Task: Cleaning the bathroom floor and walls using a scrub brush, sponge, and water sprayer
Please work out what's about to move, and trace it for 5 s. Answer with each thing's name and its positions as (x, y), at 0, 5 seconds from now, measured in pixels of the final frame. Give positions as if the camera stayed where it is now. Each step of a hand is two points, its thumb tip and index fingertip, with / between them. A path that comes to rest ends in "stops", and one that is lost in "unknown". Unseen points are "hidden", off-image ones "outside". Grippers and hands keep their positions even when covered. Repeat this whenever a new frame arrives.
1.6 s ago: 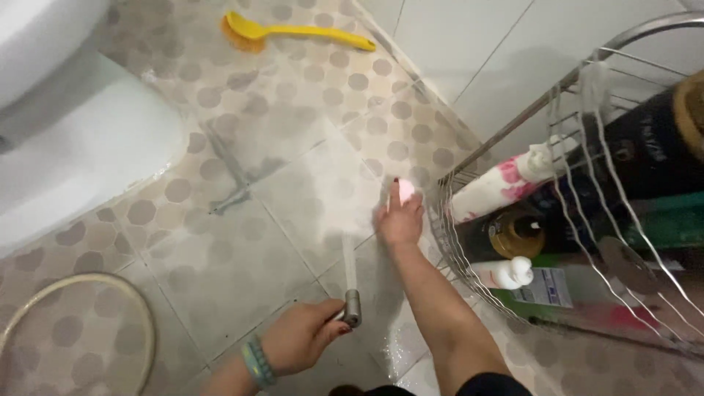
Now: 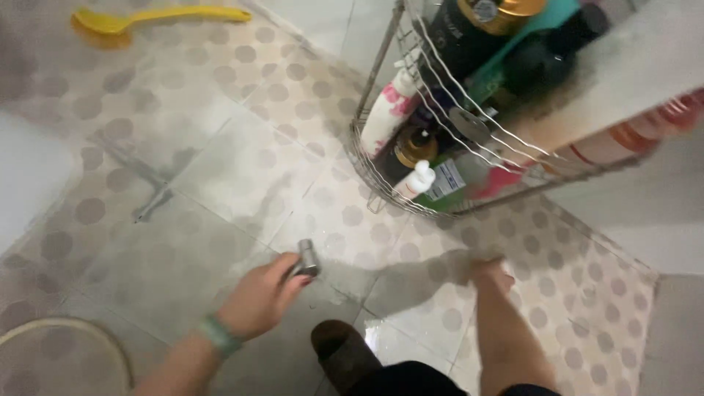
metal water sprayer with hose: (307, 261) (633, 308)
left hand: (304, 277)/(306, 270) (636, 323)/(621, 315)
right hand: (472, 257)/(490, 257) (572, 344)/(590, 328)

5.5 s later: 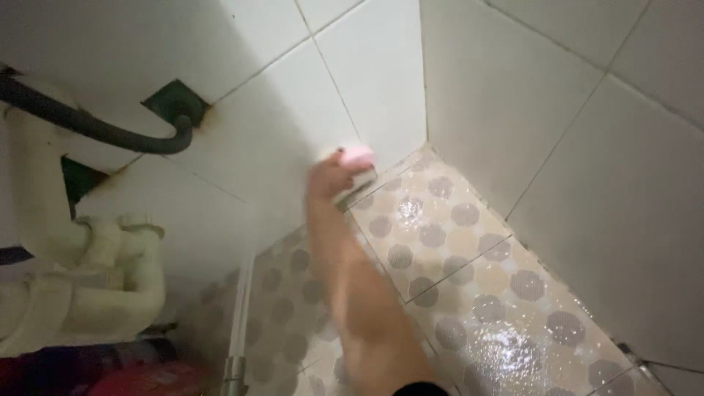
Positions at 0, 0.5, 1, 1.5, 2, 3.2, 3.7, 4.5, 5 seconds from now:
pink scrub brush: (354, 157) (281, 53) outside hidden hidden hidden hidden hidden outside
metal water sprayer with hose: (247, 359) (214, 311) outside outside outside outside hidden hidden outside
right hand: (339, 152)/(370, 165) (256, 75)/(301, 47) outside unknown

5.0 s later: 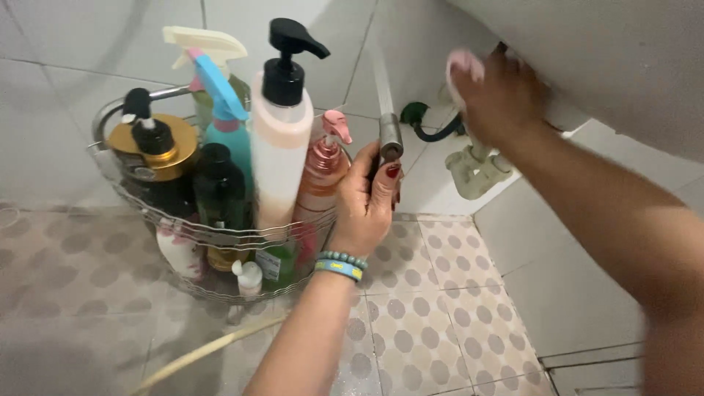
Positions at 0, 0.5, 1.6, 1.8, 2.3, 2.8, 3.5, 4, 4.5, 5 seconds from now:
pink scrub brush: (462, 73) (463, 167) (438, 188) (475, 194) (498, 201) (445, 204) (377, 21) outside (357, 171) (339, 108)
metal water sprayer with hose: (389, 140) (431, 186) (416, 171) (437, 194) (444, 199) (417, 188) (415, 168) (397, 166) (372, 210) (361, 204)
left hand: (393, 165)/(398, 156) (425, 197)/(434, 198) (415, 189)/(417, 177) (431, 206)/(434, 201) (440, 209)/(446, 213) (422, 203)/(411, 191) (417, 195)/(401, 168) (402, 184)/(395, 168) (374, 217)/(366, 215) (362, 212)/(356, 208)
right hand: (458, 64)/(452, 87) (468, 190)/(463, 171) (445, 212)/(440, 187) (468, 217)/(486, 182) (477, 204)/(517, 204) (439, 214)/(455, 206) (381, 42)/(395, 11) (377, 40)/(375, 14) (356, 185)/(366, 167) (344, 125)/(331, 99)

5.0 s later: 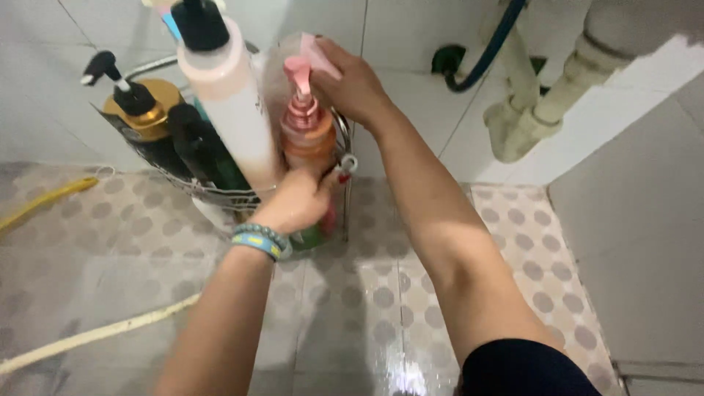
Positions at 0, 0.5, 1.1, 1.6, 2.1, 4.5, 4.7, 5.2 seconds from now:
pink scrub brush: (317, 57) (355, 235) (354, 238) (520, 299) (415, 255) (362, 292) (382, 314) (412, 322)
metal water sprayer with hose: (345, 166) (334, 196) (344, 239) (350, 269) (343, 296) outside outside (376, 355)
left hand: (342, 175)/(343, 171) (333, 204)/(331, 198) (340, 249)/(332, 247) (351, 284)/(346, 279) (336, 309)/(335, 308) outside outside (372, 371)/(356, 371)
right hand: (321, 76)/(310, 47) (351, 230)/(364, 226) (346, 234)/(355, 233) (503, 295)/(517, 294) (438, 255)/(443, 254) (375, 305)/(361, 291) (397, 327)/(392, 320) (409, 327)/(411, 329)

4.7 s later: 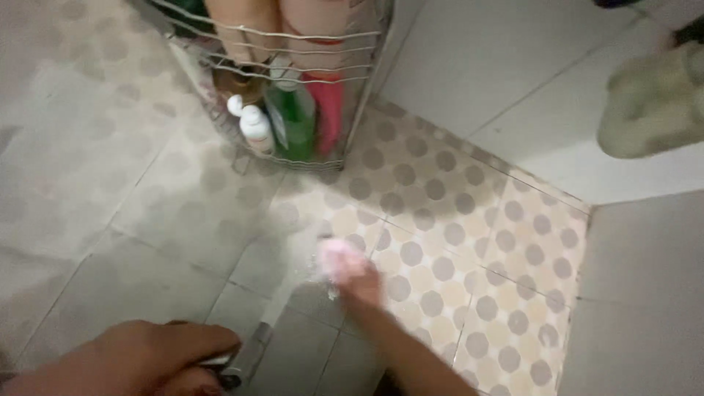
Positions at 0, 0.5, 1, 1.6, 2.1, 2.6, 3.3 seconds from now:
pink scrub brush: (340, 260) (365, 283) (361, 268) (386, 215) (295, 235) (512, 329) outside
metal water sprayer with hose: (244, 361) (297, 313) (301, 285) (227, 261) (288, 301) (373, 385) outside
left hand: (225, 381)/(240, 361) (282, 329)/(267, 320) (273, 313)/(292, 283) (200, 276)/(209, 274) (260, 326)/(285, 302) outside/(340, 394) outside
right hand: (349, 279)/(347, 269) (360, 286)/(362, 288) (360, 273)/(363, 284) (400, 234)/(392, 212) (310, 253)/(314, 247) (487, 337)/(521, 321) outside

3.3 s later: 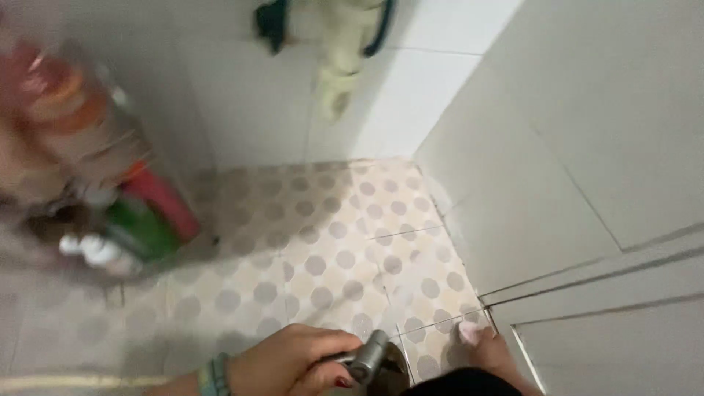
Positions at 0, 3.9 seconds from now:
pink scrub brush: (470, 332) outside
metal water sprayer with hose: (366, 358) (341, 303)
left hand: (354, 375)/(355, 369) (338, 297)/(338, 304)
right hand: (461, 342)/(475, 325) outside

